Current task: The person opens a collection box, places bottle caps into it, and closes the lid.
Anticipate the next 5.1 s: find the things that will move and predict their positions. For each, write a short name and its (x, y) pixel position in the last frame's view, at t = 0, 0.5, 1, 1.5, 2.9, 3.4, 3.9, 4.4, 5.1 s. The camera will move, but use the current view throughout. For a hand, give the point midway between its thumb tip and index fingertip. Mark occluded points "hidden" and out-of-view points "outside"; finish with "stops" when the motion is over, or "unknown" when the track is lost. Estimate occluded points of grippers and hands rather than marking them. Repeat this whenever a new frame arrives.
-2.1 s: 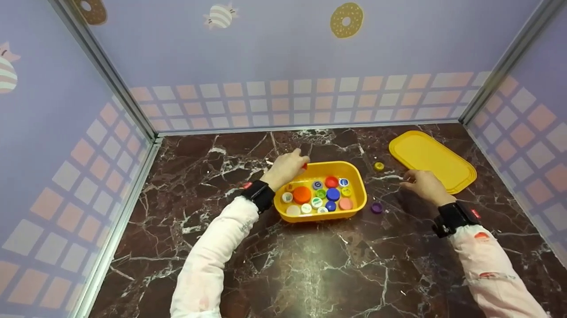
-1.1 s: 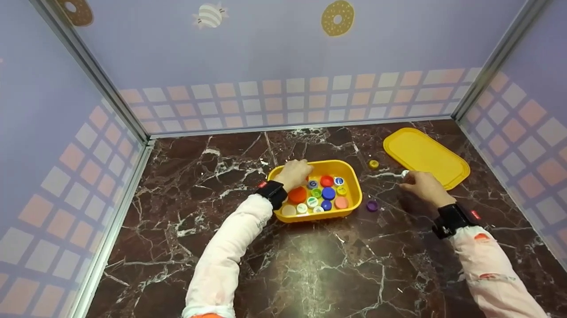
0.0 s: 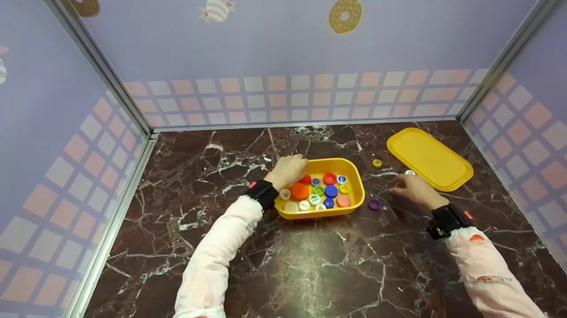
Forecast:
purple bottle cap: (374, 205) (374, 205) (374, 204) (375, 200) (351, 177) (342, 186) (341, 197) (340, 200) (339, 205)
left hand: (302, 166) (281, 153) (252, 162) (258, 175) (270, 180) stops
right hand: (389, 184) (372, 193) (371, 197) (368, 199) (346, 176) (336, 189) (335, 199) (340, 186) (357, 160)

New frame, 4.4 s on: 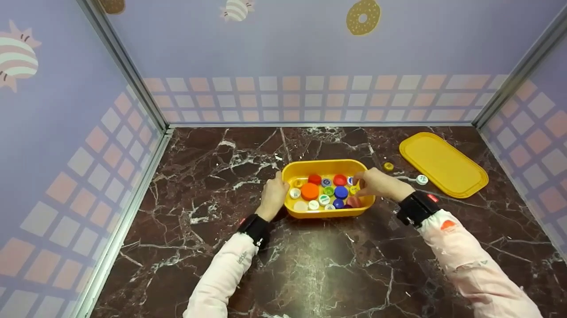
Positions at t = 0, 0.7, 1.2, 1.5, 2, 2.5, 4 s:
yellow bottle cap: (388, 166) (388, 166) (388, 166) (386, 165) (386, 167) (386, 172) (346, 171)
right hand: (351, 188) (369, 163) (381, 161) (382, 160) (381, 165) (379, 171) (340, 176)

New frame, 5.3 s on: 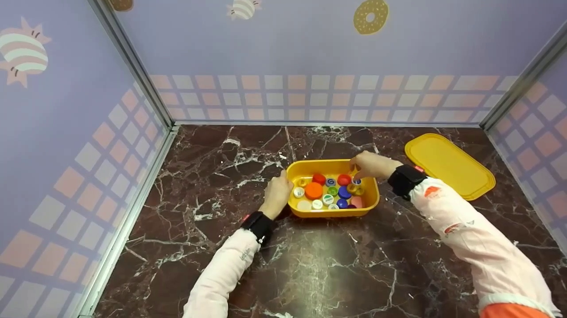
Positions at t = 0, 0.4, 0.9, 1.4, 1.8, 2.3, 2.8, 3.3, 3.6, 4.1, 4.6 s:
white bottle cap with green print: (428, 181) (428, 181) (428, 181) (425, 181) (420, 185) (414, 177) (381, 162) (351, 173) (340, 183) (335, 190) (336, 195)
right hand: (348, 173) (367, 160) (413, 172) (419, 177) (415, 181) (407, 173) (376, 161) (345, 172) (336, 183) (332, 190) (331, 186)

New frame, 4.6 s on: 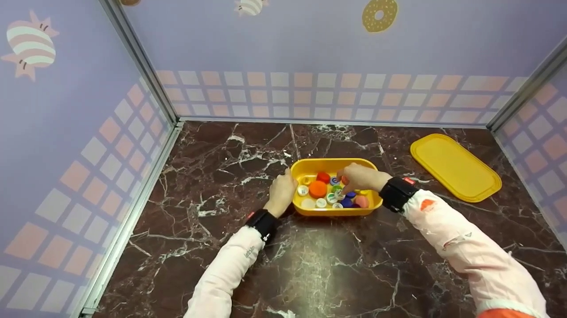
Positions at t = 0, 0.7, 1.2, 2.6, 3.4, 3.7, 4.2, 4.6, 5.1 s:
white bottle cap with green print: (340, 193) (340, 193) (340, 194) (339, 190) (329, 191) (330, 191) (341, 192) (337, 192) (334, 195)
left hand: (289, 174) (288, 175) (289, 181) (289, 182) (285, 166) (283, 170) (286, 185) (286, 186) (290, 181)
right hand: (336, 185) (368, 164) (375, 179) (379, 175) (368, 187) (371, 182) (379, 169) (377, 171) (378, 184)

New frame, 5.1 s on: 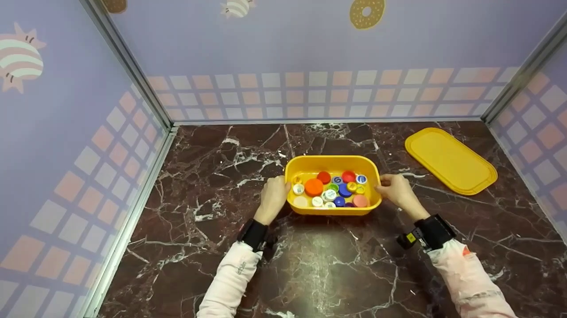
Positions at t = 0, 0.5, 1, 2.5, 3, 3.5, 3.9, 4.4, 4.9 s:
yellow plastic lid: (451, 161) (451, 161) (451, 161) (451, 161) (448, 159) (445, 156) (437, 154) (403, 129) (343, 136)
right hand: (373, 181) (375, 184) (376, 183) (461, 195) unknown

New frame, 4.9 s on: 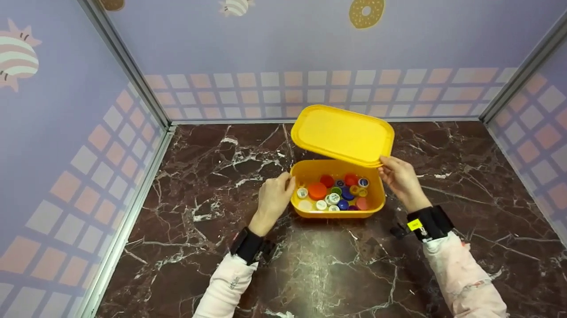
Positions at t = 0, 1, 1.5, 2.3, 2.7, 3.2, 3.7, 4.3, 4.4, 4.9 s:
yellow plastic lid: (343, 136) (315, 145) (315, 135) (312, 122) (304, 119) (312, 141) (314, 152) (327, 163) (329, 163) (341, 160)
left hand: (291, 175) (359, 158) (357, 155) (338, 134) (302, 130) (278, 141) (270, 148) (278, 159) stops
right hand: (378, 154) (354, 162) (348, 163) (345, 160) (360, 158) (370, 155) (370, 151) (364, 155) (367, 154) (380, 150)

